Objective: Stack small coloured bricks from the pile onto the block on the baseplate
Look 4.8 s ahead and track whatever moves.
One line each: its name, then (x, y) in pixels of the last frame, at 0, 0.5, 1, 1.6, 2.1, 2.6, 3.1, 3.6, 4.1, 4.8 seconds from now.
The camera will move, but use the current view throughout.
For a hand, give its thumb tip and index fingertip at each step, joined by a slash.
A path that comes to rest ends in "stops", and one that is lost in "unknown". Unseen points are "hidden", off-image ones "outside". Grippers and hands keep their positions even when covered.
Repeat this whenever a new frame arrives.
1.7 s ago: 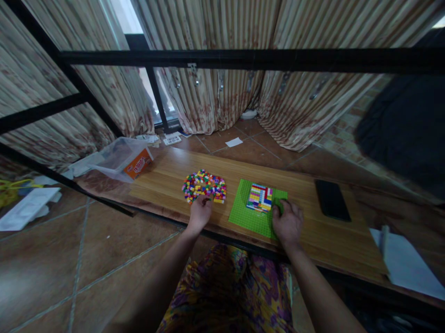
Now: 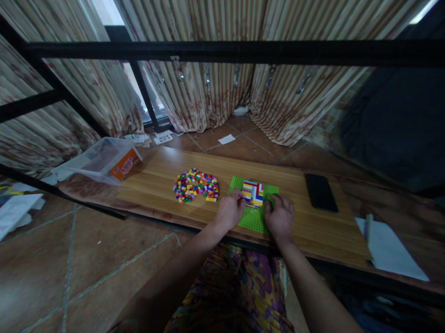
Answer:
left hand: (243, 201)/(246, 198) (242, 200)/(247, 199) (242, 199)/(247, 200) (242, 200)/(248, 202) (208, 206)/(211, 205) (200, 195)/(203, 193) (202, 192)/(203, 189) (203, 191)/(204, 189) (203, 203)/(206, 202) (200, 204)/(202, 199)

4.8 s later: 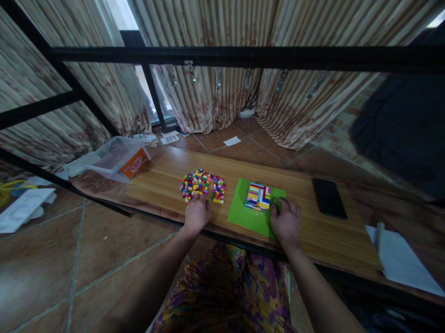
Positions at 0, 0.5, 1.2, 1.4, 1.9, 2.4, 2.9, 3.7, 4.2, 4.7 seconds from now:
small purple brick: hidden (208, 198) (207, 198) (207, 197) (211, 196) (212, 195) (222, 201) (245, 199) stops
left hand: (206, 204)/(208, 200) (209, 202)/(212, 202) (208, 201)/(210, 201) (209, 200)/(210, 199) (210, 199)/(214, 197) (210, 197)/(213, 197) (227, 200)/(226, 201) (246, 200)/(249, 201) (245, 198)/(249, 205) (245, 199)/(250, 200)

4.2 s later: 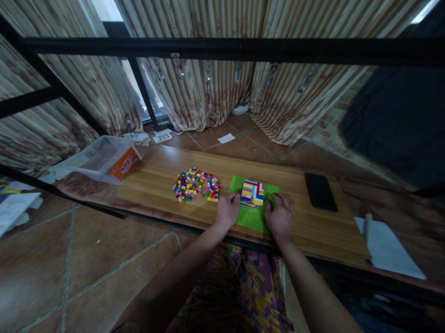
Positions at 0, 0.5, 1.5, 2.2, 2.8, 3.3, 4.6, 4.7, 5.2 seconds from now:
left hand: (238, 195)/(243, 202) (239, 196)/(244, 197) (240, 196)/(244, 196) (235, 193)/(239, 197) (246, 196)/(244, 195) (164, 187)/(164, 184) (165, 178)/(165, 176) stops
right hand: (269, 202)/(270, 196) (269, 202)/(270, 196) (268, 202)/(270, 196) (269, 202)/(270, 196) (268, 202)/(270, 196) (267, 204)/(268, 197) (215, 202)/(215, 197) (216, 204)/(214, 198) (205, 194)/(200, 191)

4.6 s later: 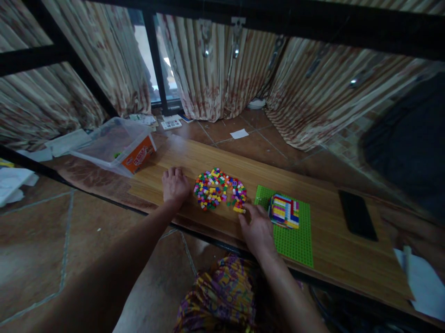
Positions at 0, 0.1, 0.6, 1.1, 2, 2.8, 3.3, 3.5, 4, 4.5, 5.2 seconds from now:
yellow brick: (238, 210) (238, 210) hidden hidden (224, 205) (294, 196) (278, 194) stops
right hand: (244, 213)/(242, 206) (243, 215)/(240, 207) (232, 202)/(225, 197) (224, 204)/(220, 203) (225, 207)/(221, 206) (292, 199)/(289, 193) (279, 197)/(273, 195) (278, 197)/(272, 196) (277, 199)/(272, 198) (276, 200)/(274, 200) (281, 196)/(279, 190)

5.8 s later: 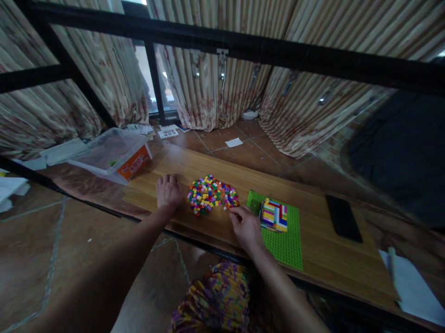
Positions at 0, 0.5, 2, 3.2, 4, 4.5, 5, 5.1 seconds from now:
small white brick: hidden hidden (231, 199) (232, 201) (228, 211) (235, 218) (226, 221) (227, 222)
right hand: (232, 213)/(227, 213) (223, 205)/(217, 205) (229, 201)/(228, 200) (231, 201)/(228, 199) (231, 208)/(234, 209) (235, 211)/(233, 211) (229, 222)/(227, 218) (228, 223)/(227, 218)

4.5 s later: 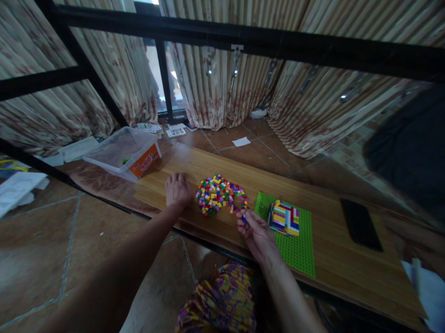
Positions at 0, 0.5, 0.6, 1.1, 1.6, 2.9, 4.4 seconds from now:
small white brick: (244, 219) (235, 223) (235, 223) (236, 225) (237, 225) hidden hidden
right hand: (245, 212)/(242, 212) (238, 223)/(236, 219) (238, 224)/(236, 219) (235, 226)/(234, 217) (237, 226)/(234, 221) (236, 192)/(235, 194) (234, 193)/(234, 190)

